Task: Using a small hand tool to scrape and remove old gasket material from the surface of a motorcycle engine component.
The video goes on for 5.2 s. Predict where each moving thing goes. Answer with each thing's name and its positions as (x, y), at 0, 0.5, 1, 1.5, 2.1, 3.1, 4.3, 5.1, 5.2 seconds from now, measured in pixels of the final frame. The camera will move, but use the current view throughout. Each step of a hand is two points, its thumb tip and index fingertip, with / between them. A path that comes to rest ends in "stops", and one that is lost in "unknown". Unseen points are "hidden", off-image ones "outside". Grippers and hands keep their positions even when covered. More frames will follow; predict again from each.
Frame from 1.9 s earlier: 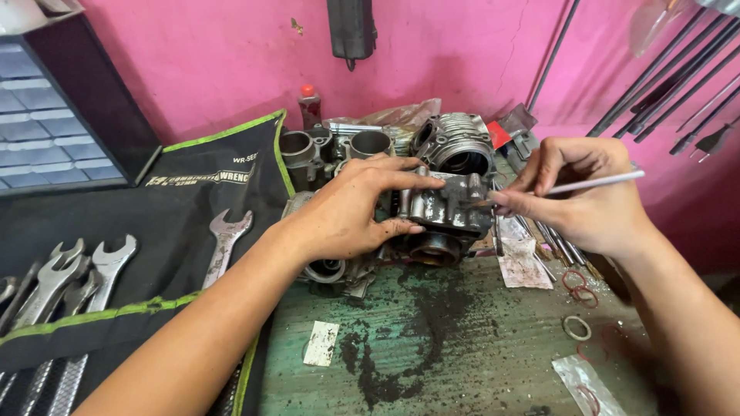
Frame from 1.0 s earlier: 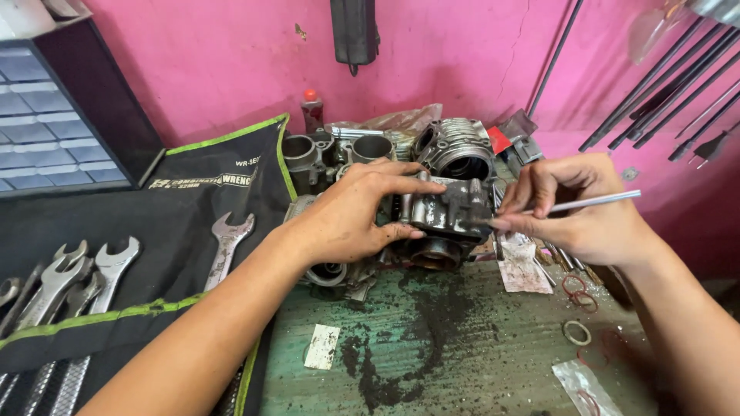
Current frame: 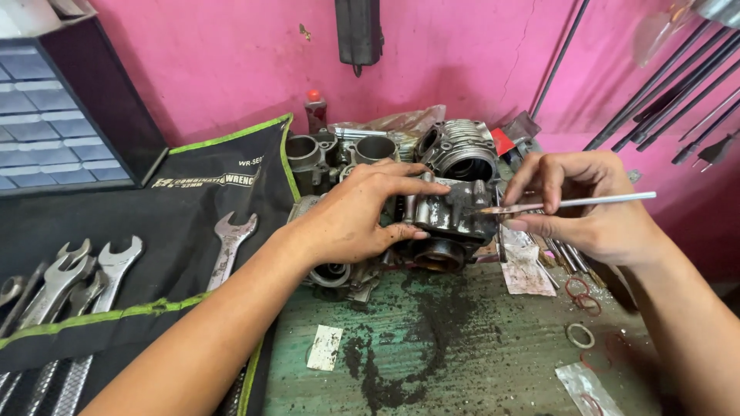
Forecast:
thin metal scraper tool: (569, 203) (566, 214) (562, 211) (574, 205) (563, 217) (571, 169) (550, 211) (562, 185) (559, 182)
right hand: (513, 226)/(556, 217) (507, 231)/(546, 225) (506, 229)/(546, 226) (523, 221)/(560, 219) (511, 236)/(547, 231) (539, 187)/(553, 180) (510, 212)/(522, 227) (520, 203)/(539, 200) (516, 200)/(534, 196)

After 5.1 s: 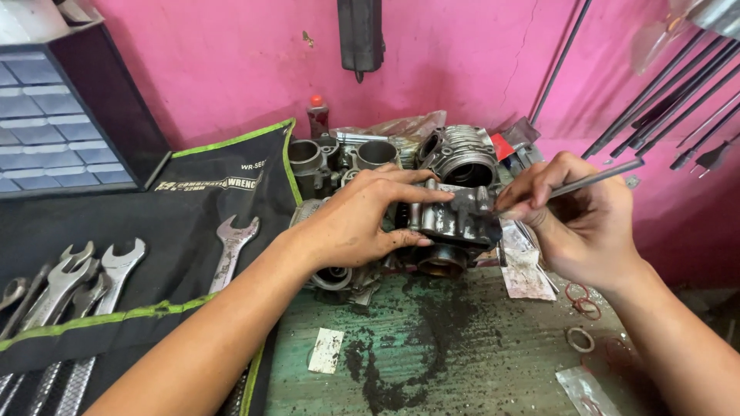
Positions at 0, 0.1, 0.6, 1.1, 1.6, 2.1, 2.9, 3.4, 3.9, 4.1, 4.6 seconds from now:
thin metal scraper tool: (561, 191) (558, 188) (548, 182) (568, 173) (579, 180) (570, 208) (582, 193) (558, 204) (562, 190) (554, 195) (555, 193)
right hand: (520, 208)/(539, 206) (516, 205)/(533, 201) (509, 201)/(530, 197) (524, 179)/(549, 185) (527, 194)/(551, 195) (514, 232)/(547, 239) (517, 210)/(556, 222) (517, 202)/(534, 229) (525, 208)/(535, 212) (520, 210)/(534, 219) (512, 199)/(530, 220)

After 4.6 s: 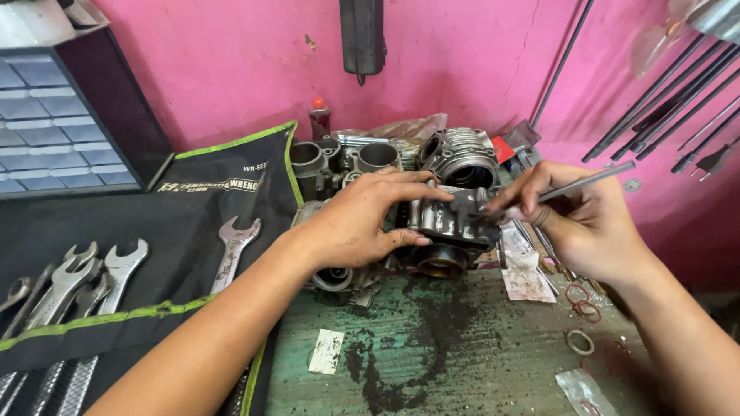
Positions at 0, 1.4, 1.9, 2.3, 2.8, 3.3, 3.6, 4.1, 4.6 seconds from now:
thin metal scraper tool: (554, 194) (565, 214) (561, 209) (561, 206) (561, 201) (560, 204) (559, 198) (560, 199) (558, 193)
right hand: (511, 200)/(530, 221) (526, 238)/(523, 261) (534, 226)/(528, 252) (529, 225)/(538, 252) (515, 213)/(534, 243) (523, 220)/(535, 248) (522, 210)/(526, 237) (515, 199)/(529, 232) (506, 219)/(528, 228)

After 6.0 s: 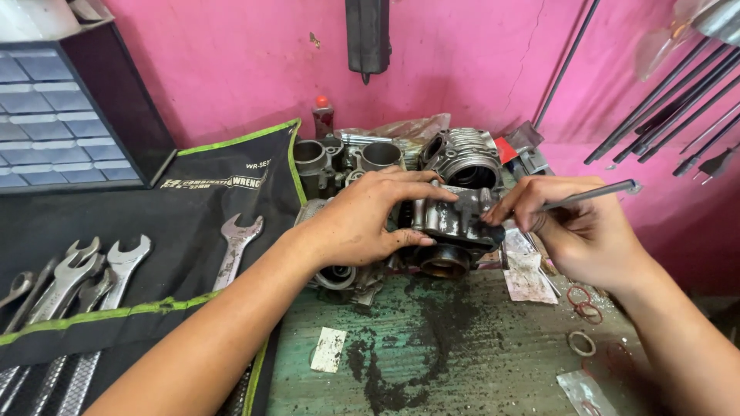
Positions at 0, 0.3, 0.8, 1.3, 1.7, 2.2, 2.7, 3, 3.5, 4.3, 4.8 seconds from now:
thin metal scraper tool: (556, 205) (566, 202) (564, 222) (565, 220) (563, 228) (564, 226) (566, 229) (564, 226) (565, 233) (573, 216) (533, 229)
right hand: (517, 204)/(526, 238) (530, 212)/(532, 237) (537, 240)/(526, 270) (543, 229)/(532, 261) (547, 244)/(529, 266) (555, 245)/(534, 268) (545, 243)/(547, 272) (545, 237)/(535, 268) (530, 239)/(540, 275) (516, 216)/(537, 247) (513, 218)/(495, 236)

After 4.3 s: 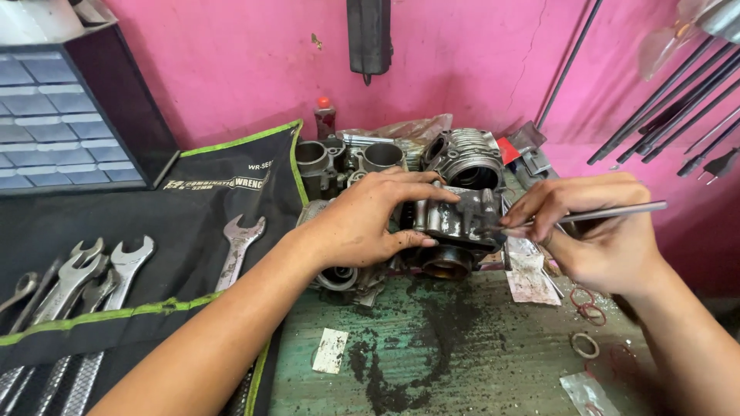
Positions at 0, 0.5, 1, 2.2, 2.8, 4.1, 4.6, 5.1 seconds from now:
thin metal scraper tool: (576, 217) (536, 230) (544, 236) (536, 220) (540, 212) (534, 217) (536, 212) (536, 220)
left hand: (433, 246)/(455, 200) (433, 247)/(457, 196) (431, 248)/(452, 182) stops
right hand: (518, 216)/(539, 248) (515, 219)/(497, 236) (509, 219)/(509, 252) (486, 215)/(496, 231) (483, 219)/(502, 230) (474, 217)/(495, 228) (476, 219)/(499, 218) (472, 222)/(500, 233)

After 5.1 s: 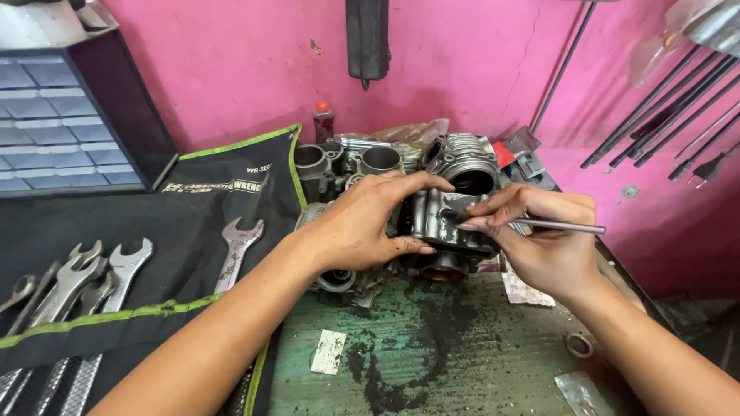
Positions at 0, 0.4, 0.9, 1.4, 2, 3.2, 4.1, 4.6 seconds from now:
thin metal scraper tool: (530, 222) (530, 211) (527, 238) (533, 228) (541, 233) (534, 230) (541, 236) (535, 226)
right hand: (467, 224)/(494, 234) (477, 215)/(502, 215) (480, 233)/(500, 250) (492, 220)/(500, 238) (498, 222)/(513, 252) (487, 219)/(498, 250) (491, 227)/(497, 262) (510, 216)/(494, 238)

